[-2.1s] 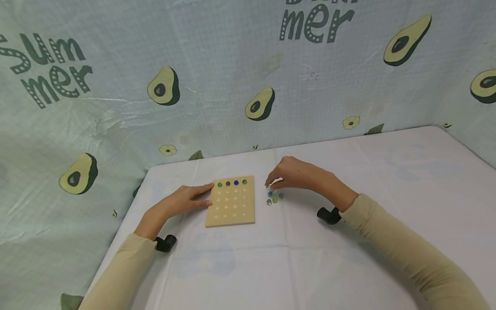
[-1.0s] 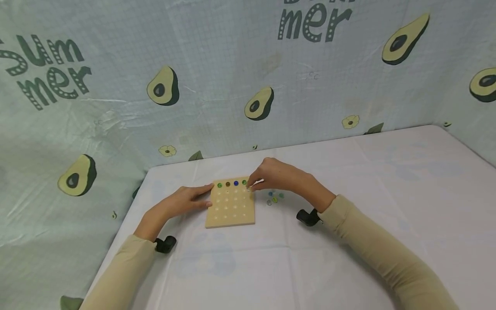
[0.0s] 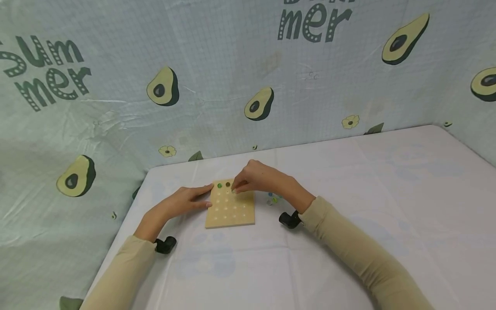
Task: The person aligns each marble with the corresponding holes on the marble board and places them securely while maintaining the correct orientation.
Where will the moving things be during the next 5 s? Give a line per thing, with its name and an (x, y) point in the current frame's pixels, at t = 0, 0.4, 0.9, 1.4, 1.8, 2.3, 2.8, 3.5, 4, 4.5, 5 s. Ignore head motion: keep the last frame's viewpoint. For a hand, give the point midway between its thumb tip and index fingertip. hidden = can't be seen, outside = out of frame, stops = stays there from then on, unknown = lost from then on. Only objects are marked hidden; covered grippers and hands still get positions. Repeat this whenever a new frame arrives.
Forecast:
dark amber-tinted glass marble: (234, 191) (229, 192) (225, 191) (221, 192) stops
right hand: (231, 193) (227, 195) (222, 193) (218, 192) (216, 193) (214, 192) (217, 193) (265, 184) (279, 194) stops

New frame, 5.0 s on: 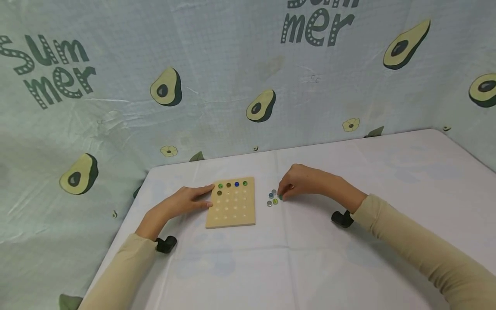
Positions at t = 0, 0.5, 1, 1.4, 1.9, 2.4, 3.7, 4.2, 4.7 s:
green glass marble: (281, 197) (281, 196) (279, 192) (274, 190) (268, 191) (259, 189) (237, 190) (233, 191) (229, 192)
right hand: (278, 199) (278, 198) (276, 195) (271, 194) (265, 193) (257, 192) (234, 192) (231, 192) (226, 193)

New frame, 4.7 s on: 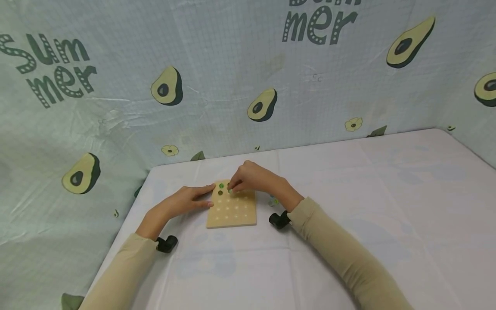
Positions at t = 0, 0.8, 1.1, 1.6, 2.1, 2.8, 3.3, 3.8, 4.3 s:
right hand: (228, 192) (225, 192) (225, 192) (225, 192) (229, 192) (273, 191) stops

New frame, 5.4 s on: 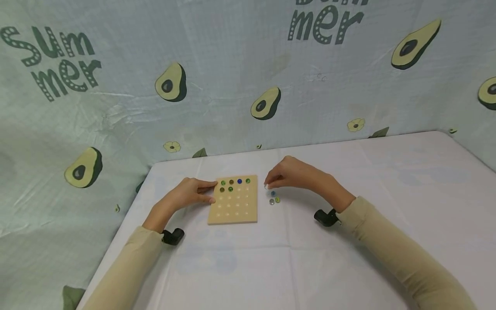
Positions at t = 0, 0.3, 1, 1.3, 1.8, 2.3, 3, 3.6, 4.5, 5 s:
clear grey glass marble: (267, 186) (258, 188) (249, 190) (246, 190) (242, 189) stops
right hand: (264, 189) (255, 191) (246, 192) (243, 193) (239, 191) (238, 189) (235, 188) (234, 189) (256, 193) (270, 194)

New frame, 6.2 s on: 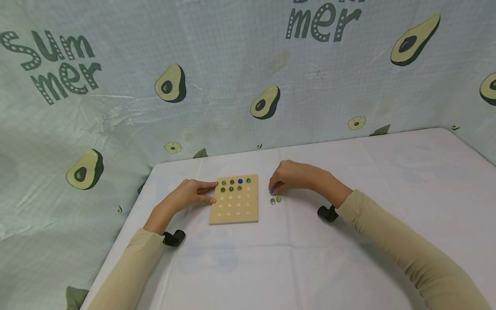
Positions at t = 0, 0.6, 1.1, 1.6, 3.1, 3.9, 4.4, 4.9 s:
light blue glass marble: (273, 191) (269, 189) (267, 188) (264, 188) (248, 185) stops
right hand: (269, 194) (266, 191) (264, 190) (261, 191) (245, 188) stops

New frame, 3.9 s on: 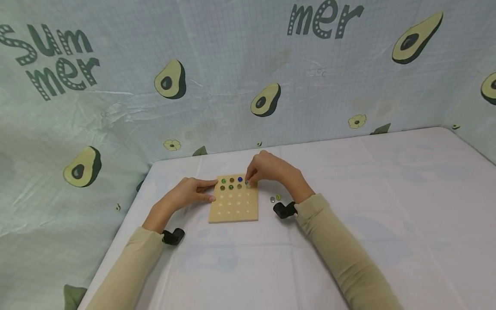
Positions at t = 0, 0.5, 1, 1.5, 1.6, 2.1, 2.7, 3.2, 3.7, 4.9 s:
yellow-green glass marble: (278, 197) (278, 197) (278, 197) (278, 197) (278, 197) (278, 197) (279, 198) (278, 197) (277, 195) (265, 190)
right hand: (244, 184) (244, 185) (244, 185) (249, 187) (253, 188) (277, 197) (276, 200) (276, 200) (275, 199) (262, 193)

